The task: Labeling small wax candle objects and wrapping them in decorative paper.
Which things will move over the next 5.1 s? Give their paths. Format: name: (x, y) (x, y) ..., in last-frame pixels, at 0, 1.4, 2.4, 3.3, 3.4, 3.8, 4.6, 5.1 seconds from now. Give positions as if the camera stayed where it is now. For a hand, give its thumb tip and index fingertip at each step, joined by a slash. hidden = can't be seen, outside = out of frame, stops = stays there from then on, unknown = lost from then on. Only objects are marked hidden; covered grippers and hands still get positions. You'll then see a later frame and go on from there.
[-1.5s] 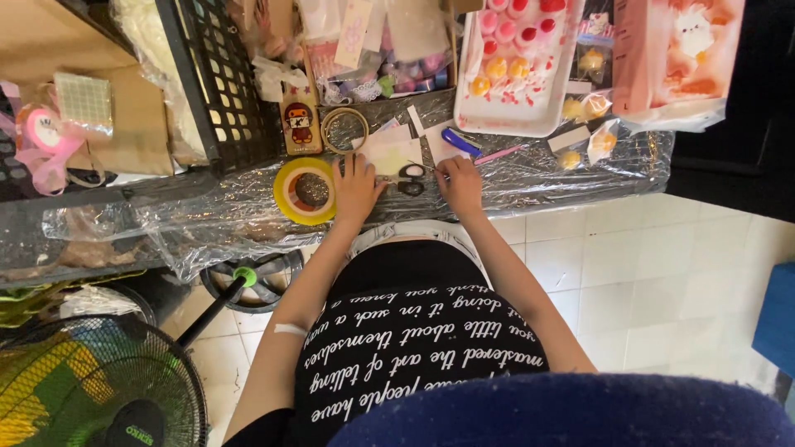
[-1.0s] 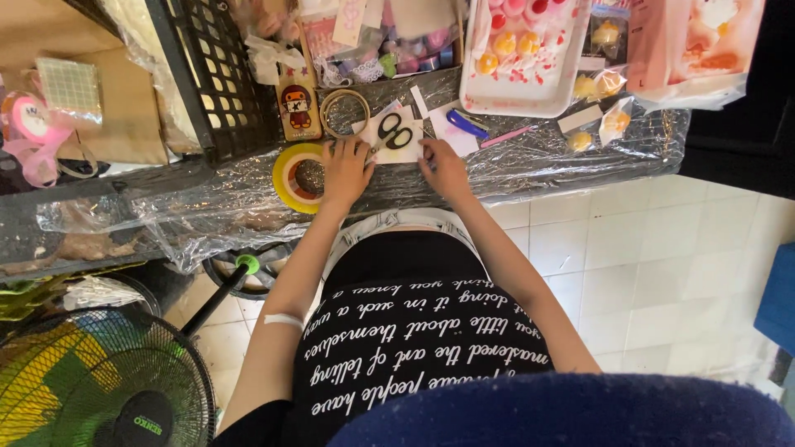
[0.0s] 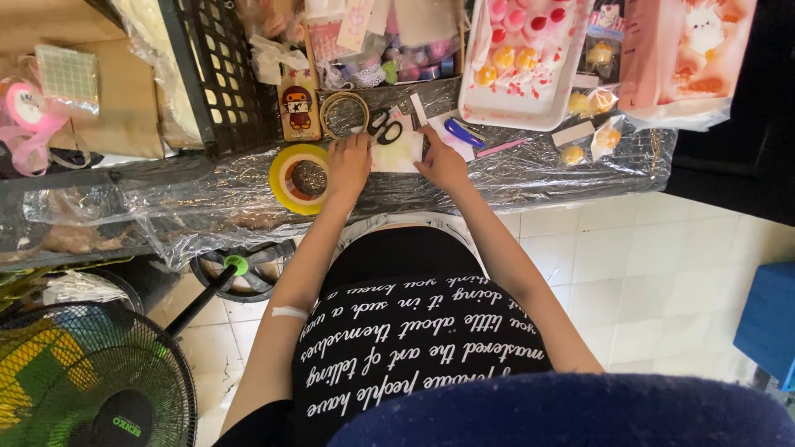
small clear plastic bag: hidden hidden (365, 148) (382, 184) (383, 191) (385, 195) (395, 191) (405, 166)
left hand: (370, 151)/(366, 139) (343, 108)/(339, 99) (372, 164)/(378, 163) (363, 180)/(364, 172) (367, 183)/(369, 175) (384, 202)/(386, 178) (388, 192)/(387, 188) (401, 169)/(403, 168)
right hand: (417, 166)/(420, 130) (416, 53)/(408, 43) (407, 169)/(404, 162) (398, 187)/(394, 182) (399, 186)/(397, 187) (392, 199)/(394, 194) (405, 184)/(407, 180) (415, 157)/(418, 152)

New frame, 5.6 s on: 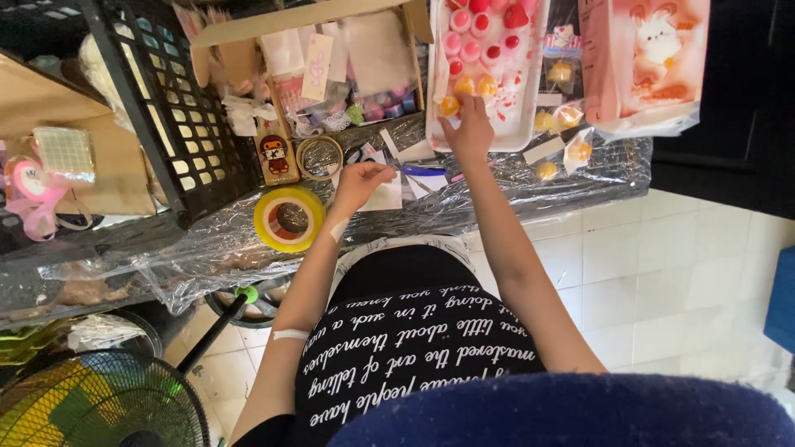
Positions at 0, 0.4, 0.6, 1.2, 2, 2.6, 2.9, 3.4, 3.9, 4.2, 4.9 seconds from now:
small clear plastic bag: (393, 176) (386, 178) (385, 183) (378, 216) (355, 212) (358, 205) (356, 206) (360, 205) (362, 178) (360, 177) (352, 200)
round yellow wax candle: (448, 106) (433, 124) (407, 157) (384, 193) (364, 208) (365, 203) (365, 205) (447, 141) (452, 148) stops
round yellow wax candle: (465, 86) (465, 86) (465, 86) (465, 86) (465, 86) (465, 86) (465, 86) (465, 86) (465, 86) (462, 97) (408, 171)
left hand: (390, 173)/(392, 171) (386, 173)/(385, 174) (381, 172)/(381, 172) (366, 205)/(370, 202) (360, 223)/(364, 218) (360, 219)/(358, 216) (360, 222)/(356, 218) (356, 202)/(358, 199) (362, 182)/(363, 178) (356, 182)/(353, 177) (355, 209)/(339, 179)
right hand: (439, 122)/(457, 96) (431, 133)/(446, 112) (406, 170)/(409, 145) (386, 206)/(381, 181) (371, 219)/(362, 193) (374, 213)/(366, 190) (374, 215)/(367, 192) (444, 143)/(462, 128) (448, 116)/(471, 87) (454, 112)/(467, 94) (398, 186)/(411, 166)

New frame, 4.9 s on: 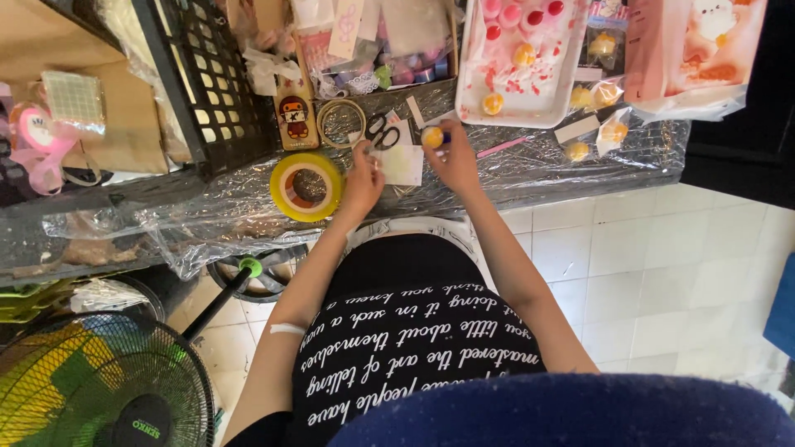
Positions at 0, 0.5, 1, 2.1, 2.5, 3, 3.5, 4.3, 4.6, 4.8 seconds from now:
small blue stapler: (446, 138) (417, 177) stops
round yellow wax candle: (432, 137) (403, 176) (402, 176) (336, 124) (326, 125) (328, 123) (396, 146) (414, 154) (415, 148) (406, 143)
crumpled white tissue: (268, 70) (268, 70) (268, 70) (268, 70) (288, 36) (334, 82) (403, 157) (417, 170) (415, 163) (410, 158)
left hand: (377, 172)/(363, 138) (391, 183)/(387, 168) (400, 193)/(394, 160) (351, 136)/(312, 104) (343, 137)/(299, 110) (352, 133)/(307, 104) (405, 162)/(396, 127) (416, 169)/(406, 140) (418, 163)/(412, 134) (408, 156)/(398, 130)
right hand: (425, 148)/(441, 127) (402, 186)/(411, 163) (404, 189)/(410, 161) (417, 111)/(416, 107) (306, 50)/(285, 34) (348, 101)/(344, 86) (417, 146)/(400, 140) (431, 148)/(407, 143) (431, 137)/(410, 134) (423, 133)/(403, 129)

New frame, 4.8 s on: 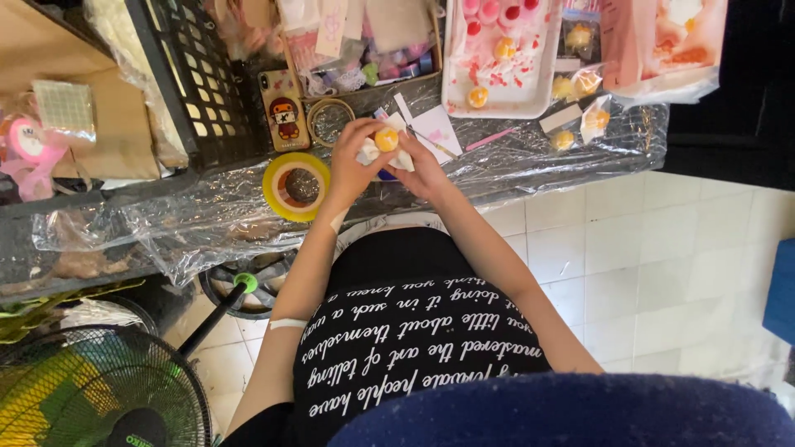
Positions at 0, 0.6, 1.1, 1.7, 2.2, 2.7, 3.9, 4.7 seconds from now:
round yellow wax candle: (386, 139) (388, 142) (394, 143) (402, 144) (400, 138) (393, 134) (390, 135) (399, 137)
crumpled white tissue: (391, 154) (395, 156) (405, 157) (408, 158) (415, 160) (407, 162) (409, 157) (416, 154)
left hand: (391, 153)/(378, 127) (394, 155)/(385, 127) (395, 156)/(391, 123) (402, 163)/(399, 131) (402, 152)/(395, 122) (402, 150)/(389, 124) (394, 150)/(381, 123) (403, 156)/(394, 125)
right hand: (405, 130)/(385, 127) (407, 129)/(393, 125) (411, 133)/(396, 130) (413, 124)/(391, 125) (409, 132)/(388, 126) (405, 139)/(392, 128) (414, 127)/(392, 117) (418, 131)/(391, 109)

